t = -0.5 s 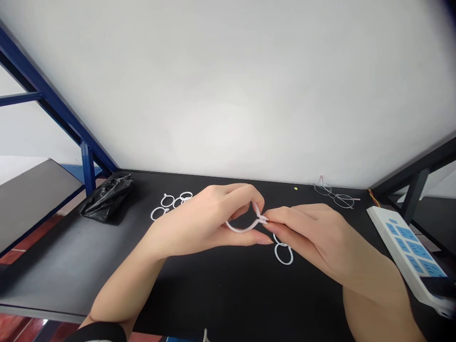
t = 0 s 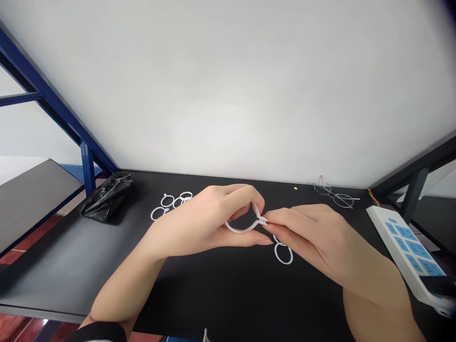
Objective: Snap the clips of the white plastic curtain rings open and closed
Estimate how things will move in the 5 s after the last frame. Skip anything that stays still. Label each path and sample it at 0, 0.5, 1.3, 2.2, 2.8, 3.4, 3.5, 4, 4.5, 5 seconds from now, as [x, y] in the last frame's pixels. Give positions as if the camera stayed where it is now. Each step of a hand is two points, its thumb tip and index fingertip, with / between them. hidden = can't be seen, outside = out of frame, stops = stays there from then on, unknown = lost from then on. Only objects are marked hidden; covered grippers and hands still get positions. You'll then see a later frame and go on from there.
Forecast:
white plastic curtain ring: [242, 216] [242, 216] [241, 220] [217, 213] hidden hidden hidden hidden hidden hidden
white plastic curtain ring: hidden hidden hidden hidden hidden [281, 226] [279, 224] [264, 208] [250, 201] [247, 200]
white plastic curtain ring: [281, 237] [281, 237] [281, 237] [281, 237] [281, 237] [281, 237] [281, 237] [267, 222] [250, 216] [244, 213]
left hand: [271, 241]/[257, 218] [271, 240]/[256, 220] [272, 247]/[256, 225] [222, 174]/[216, 179] [225, 177]/[221, 186] [232, 183]/[228, 192] [234, 184]/[229, 192] [246, 193]/[237, 197] [243, 216]/[231, 209] [254, 223]/[224, 224]
right hand: [273, 227]/[265, 231] [273, 226]/[266, 232] [272, 233]/[272, 243] [226, 215]/[231, 221] [240, 207]/[244, 208] [284, 224]/[279, 220] [282, 221]/[279, 217] [263, 202]/[266, 202] [251, 193]/[257, 197] [248, 194]/[257, 198]

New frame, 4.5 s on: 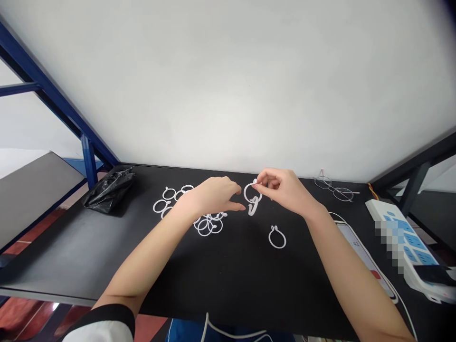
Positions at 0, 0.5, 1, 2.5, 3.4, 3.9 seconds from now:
white plastic curtain ring: [252, 193] [249, 192] [248, 190] [255, 183] [238, 230] [245, 221]
white plastic curtain ring: [253, 206] [247, 203] [247, 198] [254, 240] stops
left hand: [245, 208]/[234, 201] [256, 214]/[227, 215] [242, 203]/[227, 204] [250, 197]/[244, 173] [242, 176]/[239, 183] [247, 181]/[241, 184]
right hand: [253, 185]/[260, 189] [251, 186]/[259, 190] [251, 185]/[262, 192] [262, 183]/[266, 184] [257, 214]/[254, 210] [251, 214]/[252, 218]

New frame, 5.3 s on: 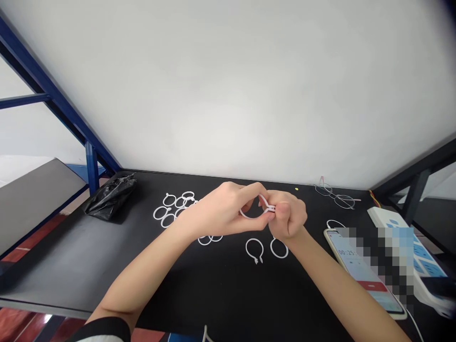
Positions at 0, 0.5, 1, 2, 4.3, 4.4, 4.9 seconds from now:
white plastic curtain ring: [253, 205] [258, 214] [259, 219] hidden hidden hidden hidden
white plastic curtain ring: [254, 249] [254, 249] [254, 249] [254, 249] [268, 220] [264, 218] [257, 217]
left hand: [272, 217]/[264, 207] [283, 236]/[266, 219] [286, 242]/[269, 225] [254, 197]/[243, 187] [298, 241]/[282, 215] [292, 234]/[278, 214] [285, 228]/[268, 212]
right hand: [279, 203]/[268, 215] [281, 220]/[274, 226] unknown

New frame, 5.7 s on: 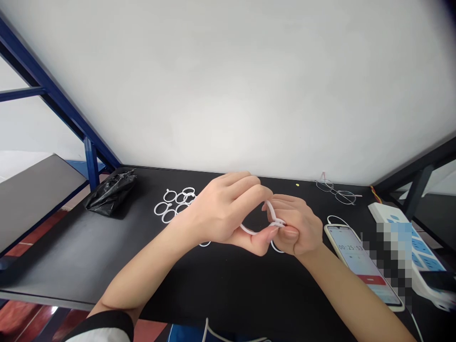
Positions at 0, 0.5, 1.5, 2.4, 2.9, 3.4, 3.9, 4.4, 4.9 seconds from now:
white plastic curtain ring: [279, 243] [279, 243] hidden hidden hidden [279, 245] [247, 206] [263, 218] [260, 218]
left hand: [281, 227]/[268, 212] [283, 222]/[267, 213] [278, 225]/[260, 211] [255, 196]/[233, 179] [254, 193]/[231, 181] [260, 195]/[236, 185] [271, 202]/[243, 195] [291, 233]/[283, 201] [282, 220]/[277, 204]
right hand: [286, 232]/[265, 229] [285, 228]/[266, 230] [268, 229]/[260, 226] [231, 212]/[233, 218] [228, 219]/[233, 220] [281, 238]/[269, 224] [250, 201]/[250, 203] [272, 203]/[281, 217] [270, 203]/[277, 214]

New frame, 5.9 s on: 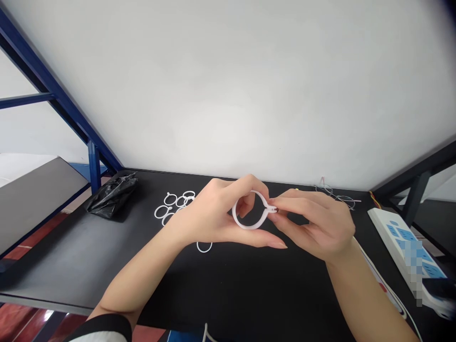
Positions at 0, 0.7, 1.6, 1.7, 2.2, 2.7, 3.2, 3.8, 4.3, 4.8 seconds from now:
white plastic curtain ring: [250, 209] [246, 211] [247, 216] [247, 216] [245, 217] [243, 221] [244, 221] stops
left hand: [288, 253]/[264, 206] [277, 233]/[258, 210] [276, 238]/[262, 213] [277, 238]/[262, 214] [275, 242]/[261, 214] [272, 242]/[262, 219] [275, 247]/[260, 220] [286, 265]/[261, 220] [289, 263]/[261, 220] [285, 262]/[258, 220]
right hand: [270, 212]/[265, 215] [274, 216]/[269, 218] [276, 226]/[269, 224] [276, 224]/[271, 225] [276, 225]/[270, 228] [277, 227]/[272, 236] [274, 229]/[272, 236] [272, 224]/[268, 227] [272, 222]/[269, 228] [269, 225]/[266, 227]

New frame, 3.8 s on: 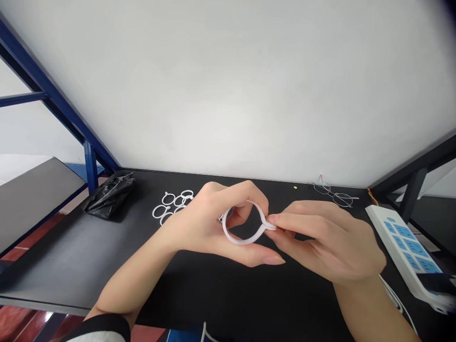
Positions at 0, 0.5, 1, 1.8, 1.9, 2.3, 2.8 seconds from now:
white plastic curtain ring: [244, 221] [245, 220] [243, 220] [181, 180] [175, 182] hidden hidden
pile of white curtain rings: [177, 206] [177, 206] [177, 206] [191, 217] [191, 218] [195, 214] [244, 219]
left hand: [285, 268]/[259, 221] [288, 266]/[259, 221] [284, 265]/[256, 222] [185, 183]/[187, 184] [178, 184]/[183, 183] [187, 207]/[190, 196] [234, 210]/[237, 201]
right hand: [270, 225]/[266, 229] [270, 224]/[268, 230] [268, 226]/[264, 229] [212, 236]/[209, 216] [208, 243]/[204, 217] [191, 239]/[192, 213] [243, 232]/[243, 214]

